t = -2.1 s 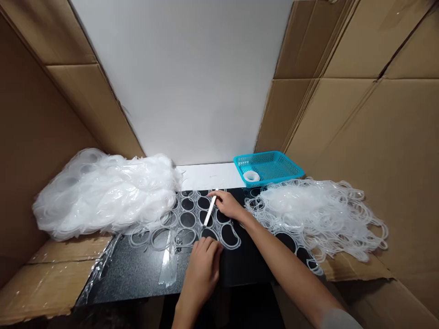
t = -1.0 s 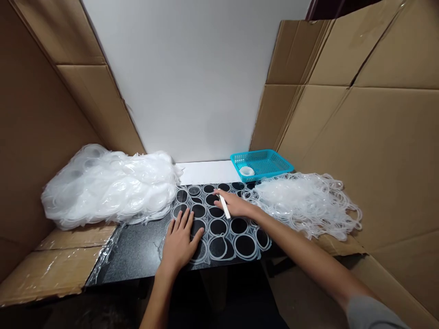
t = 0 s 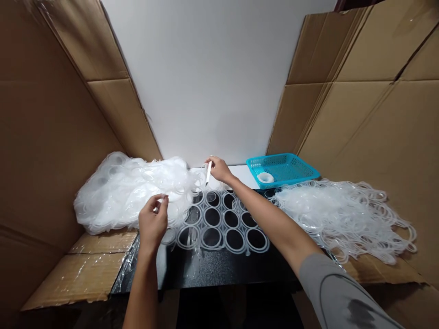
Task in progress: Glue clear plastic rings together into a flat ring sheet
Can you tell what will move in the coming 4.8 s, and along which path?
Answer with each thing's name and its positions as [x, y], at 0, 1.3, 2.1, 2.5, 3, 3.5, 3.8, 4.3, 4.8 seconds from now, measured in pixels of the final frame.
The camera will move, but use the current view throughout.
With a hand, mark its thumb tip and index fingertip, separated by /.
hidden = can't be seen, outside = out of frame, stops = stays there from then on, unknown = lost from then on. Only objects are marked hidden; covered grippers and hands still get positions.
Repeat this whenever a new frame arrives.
white craft knife: [209, 173] [236, 203] [333, 181] [288, 224] [292, 202] [303, 205] [283, 204] [282, 198] [281, 193]
flat sheet of clear rings: [213, 218] [218, 218] [220, 212] stops
tangled pile of clear plastic offcuts: [340, 216] [340, 216] [316, 208] [335, 207] [343, 202] [348, 202] [344, 206] stops
left hand: [167, 197]/[167, 198] [206, 202]/[210, 200] [207, 197]/[207, 196] [207, 199]/[208, 196] [207, 200]/[208, 199] stops
right hand: [208, 166]/[203, 165] [236, 195]/[237, 195] [340, 178]/[339, 177] [291, 205]/[283, 200] [299, 193]/[295, 193] [301, 194]/[298, 195] [288, 194]/[287, 194] [287, 188]/[283, 187] [288, 189]/[285, 186]

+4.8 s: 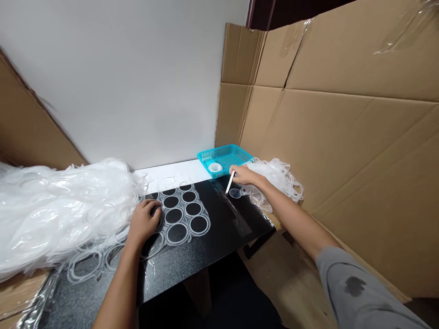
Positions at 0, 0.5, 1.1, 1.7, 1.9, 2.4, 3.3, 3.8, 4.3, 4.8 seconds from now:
white craft knife: [230, 183] [256, 167] [218, 187] [209, 200] [209, 197] [204, 203] [202, 205] [207, 207] [206, 202] [209, 208]
single thin clear ring: hidden hidden [200, 194] [184, 198] [184, 197] [182, 199] [185, 198] [184, 200] [191, 191] [188, 202]
left hand: [160, 207]/[163, 206] [161, 206]/[163, 206] [204, 194]/[205, 195] [180, 187]/[183, 188] [176, 186]/[185, 180] [166, 185]/[185, 177] [170, 184]/[189, 176] [167, 185]/[183, 176] [172, 187]/[190, 183] [163, 186]/[189, 178]
right hand: [234, 178]/[231, 176] [241, 171]/[245, 165] [203, 192]/[206, 185] [200, 186]/[201, 185] [201, 186]/[201, 184] [195, 194]/[193, 190] [195, 193]/[193, 189] [198, 193]/[196, 191] [196, 194]/[199, 190] [197, 204]/[198, 199]

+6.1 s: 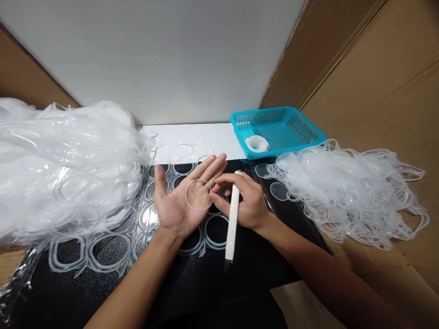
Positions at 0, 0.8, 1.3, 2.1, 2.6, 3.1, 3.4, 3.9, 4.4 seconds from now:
white craft knife: [233, 219] [225, 208] [257, 137] [258, 141] [253, 139] [246, 142] [246, 129] [249, 141] [246, 141]
left hand: [159, 161]/[213, 153] [176, 161]/[214, 160] [210, 175]/[214, 176] [215, 177]/[216, 176] [214, 177]/[216, 176] stops
right hand: [212, 193]/[214, 185] [210, 192]/[215, 186] [262, 133]/[264, 133] [254, 135]/[258, 129] [258, 135]/[256, 133] [247, 139]/[245, 141] [262, 124]/[250, 125] [251, 136]/[248, 133] [246, 147]/[245, 141]

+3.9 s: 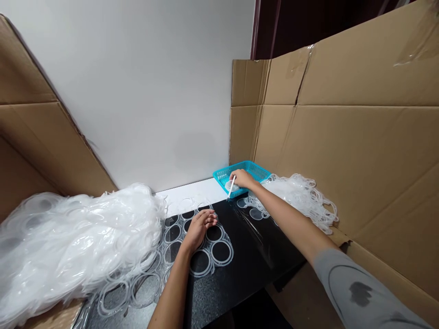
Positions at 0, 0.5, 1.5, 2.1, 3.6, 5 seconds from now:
white craft knife: [232, 186] [231, 187] [234, 185] [235, 181] [236, 177] [235, 177]

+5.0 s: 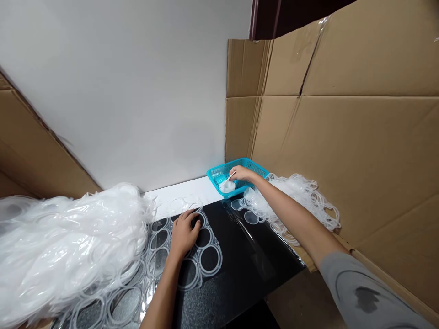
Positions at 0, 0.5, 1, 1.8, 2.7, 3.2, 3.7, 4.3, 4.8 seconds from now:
white craft knife: [230, 177] [218, 176] [227, 180] [231, 179] [231, 177] [231, 174] [236, 168] [228, 180] [228, 182]
right hand: [229, 181]/[230, 177] [216, 180]/[223, 186] [226, 182]/[229, 180] [234, 183]/[231, 181] [235, 180]/[235, 180] [232, 176]/[233, 175] [234, 168]/[237, 171] [229, 185]/[230, 182] [234, 185]/[234, 183]

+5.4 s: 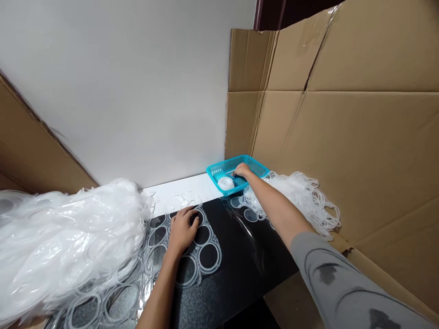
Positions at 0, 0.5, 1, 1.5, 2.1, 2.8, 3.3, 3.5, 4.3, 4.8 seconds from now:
white craft knife: [231, 172] [228, 174] [227, 160] [228, 176] [226, 175] [222, 175] [225, 171] [219, 181] [216, 225] [211, 225]
flat sheet of clear rings: [183, 244] [183, 244] [183, 244] [183, 244] [183, 244] [183, 244] [183, 244] [183, 241] [177, 242] [176, 253]
left hand: [197, 217]/[199, 212] [197, 217]/[200, 212] [197, 217]/[199, 212] [197, 217]/[199, 213] [197, 217]/[200, 213] [197, 217]/[200, 212] [196, 217]/[199, 211] [194, 217]/[195, 207] [188, 217]/[190, 207] [205, 292]/[205, 268]
right hand: [231, 176]/[235, 174] [230, 177]/[232, 174] [232, 166]/[232, 165] [232, 178]/[231, 175] unknown

